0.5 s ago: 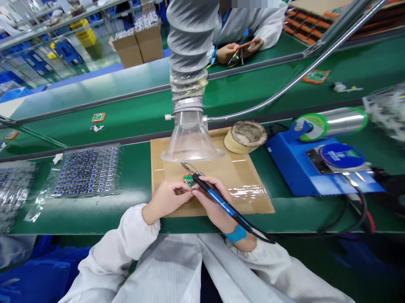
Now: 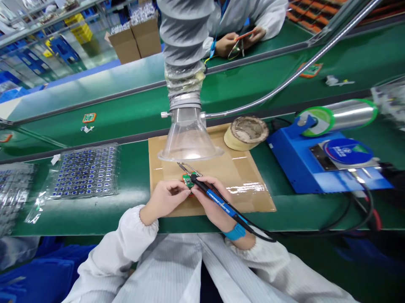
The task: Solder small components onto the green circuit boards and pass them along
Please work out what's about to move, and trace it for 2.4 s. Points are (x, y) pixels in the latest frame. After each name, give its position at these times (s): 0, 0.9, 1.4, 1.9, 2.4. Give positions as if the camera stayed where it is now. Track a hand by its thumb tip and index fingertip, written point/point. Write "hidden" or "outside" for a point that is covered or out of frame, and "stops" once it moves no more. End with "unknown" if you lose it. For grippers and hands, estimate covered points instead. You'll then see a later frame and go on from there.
blue and black soldering iron: (215, 197) (228, 204) (226, 207) stops
left hand: (190, 190)/(189, 194) (181, 185)/(180, 190) stops
right hand: (194, 188)/(197, 181) (211, 197)/(211, 195) (210, 200)/(210, 197) stops

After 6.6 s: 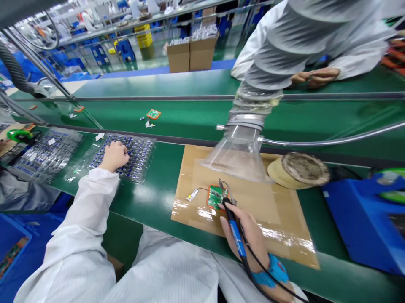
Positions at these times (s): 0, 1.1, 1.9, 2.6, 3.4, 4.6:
blue and black soldering iron: (234, 229) (262, 224) (258, 220) (274, 224) (259, 231) (265, 234)
green circuit board in orange case: (216, 197) (240, 188) (245, 185) (243, 184) (234, 181) (234, 180)
left hand: (126, 154)/(126, 154) (231, 209)/(226, 213) (225, 204)/(221, 209) (206, 190)/(204, 195) stops
right hand: (222, 216)/(223, 202) (235, 205)/(246, 199) (230, 203)/(239, 196) (248, 203)/(254, 199) (237, 215)/(241, 213) (242, 217)/(245, 215)

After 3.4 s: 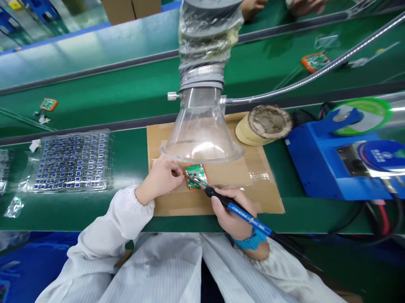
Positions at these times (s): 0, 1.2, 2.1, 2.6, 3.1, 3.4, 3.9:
blue and black soldering iron: (234, 208) (240, 210) (263, 204) (268, 205) (272, 195) (264, 188) (264, 206)
green circuit board in orange case: (196, 176) (196, 175) (178, 170) (59, 96) stops
green circuit board in orange case: (316, 62) (316, 62) (316, 62) (316, 62) (316, 62) outside (169, 79)
left hand: (180, 176)/(181, 181) (180, 176)/(181, 182) (165, 159)/(161, 159) (160, 119)/(160, 122) (219, 86)/(224, 87) (228, 76)/(254, 67) (155, 116)/(149, 96)
right hand: (213, 196)/(215, 194) (217, 198)/(219, 195) (238, 190)/(243, 188) (243, 190)/(247, 188) (249, 183)/(254, 179) (245, 181)/(253, 175) (241, 193)/(245, 190)

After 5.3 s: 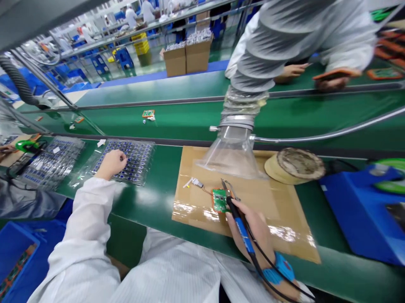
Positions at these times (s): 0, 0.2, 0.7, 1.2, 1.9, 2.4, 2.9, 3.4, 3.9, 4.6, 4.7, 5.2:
blue and black soldering iron: (241, 227) (243, 225) (252, 215) (252, 216) (276, 239) (263, 236) (261, 237) (264, 239) (290, 238) (292, 233) (290, 232) (293, 234)
green circuit board in orange case: (221, 200) (224, 198) (240, 193) (238, 192) (232, 192) (232, 188) (232, 186) (233, 185) (234, 183) (215, 168) (201, 156) (134, 100)
small blue component: hidden (155, 158) (223, 202) (222, 201) hidden hidden hidden hidden hidden hidden hidden hidden
left hand: (126, 160)/(125, 162) (151, 159)/(149, 161) (228, 209)/(223, 210) (223, 206)/(221, 208) (209, 194)/(206, 199) (210, 193)/(206, 198) (210, 194)/(207, 199) (210, 194)/(206, 198) (210, 193)/(207, 198) (192, 170)/(187, 171) (182, 153)/(179, 154) (177, 167)/(177, 170)
right hand: (227, 212)/(229, 200) (228, 211)/(231, 199) (229, 204)/(240, 196) (228, 204)/(237, 198) (251, 222)/(251, 218) (241, 219)/(242, 217) (240, 220)/(241, 218) (241, 221)/(244, 218) (265, 219)/(266, 218) (269, 214)/(270, 215) (269, 214)/(269, 215) (269, 215)/(271, 217)

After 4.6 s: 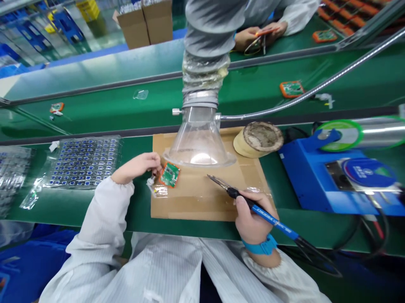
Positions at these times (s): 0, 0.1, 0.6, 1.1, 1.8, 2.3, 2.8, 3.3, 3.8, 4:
blue and black soldering iron: (256, 210) (255, 209) (258, 210) (251, 210) (236, 197) (220, 197) (219, 193) stops
green circuit board in orange case: (170, 174) (159, 155) (47, 105) stops
small blue component: hidden hidden hidden (85, 173) (163, 179) (198, 190) (198, 187) stops
left hand: (162, 165)/(156, 167) (149, 147)/(145, 149) (147, 163)/(148, 166) (86, 175)/(88, 171) (157, 180)/(157, 182) (198, 196)/(194, 194) (198, 191)/(198, 192) (197, 189)/(197, 191) stops
right hand: (237, 195)/(238, 195) (237, 195)/(237, 196) (237, 195)/(239, 197) (232, 196)/(235, 199) (218, 187)/(221, 184) (200, 191)/(206, 180) (201, 185)/(206, 178) stops

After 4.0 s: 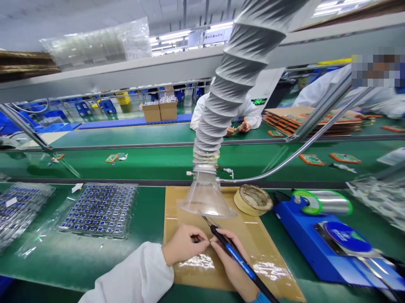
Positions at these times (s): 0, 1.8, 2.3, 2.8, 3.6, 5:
blue and black soldering iron: (231, 249) (250, 256) (248, 262) (235, 260) (257, 263) (245, 262)
green circuit board in orange case: hidden hidden (211, 229) (212, 236) (208, 221) (205, 211)
right hand: (213, 240)/(216, 232) (230, 241)/(229, 235) (225, 246)/(227, 239) (213, 247)/(215, 239) (235, 250)/(233, 247) (224, 251)/(224, 250)

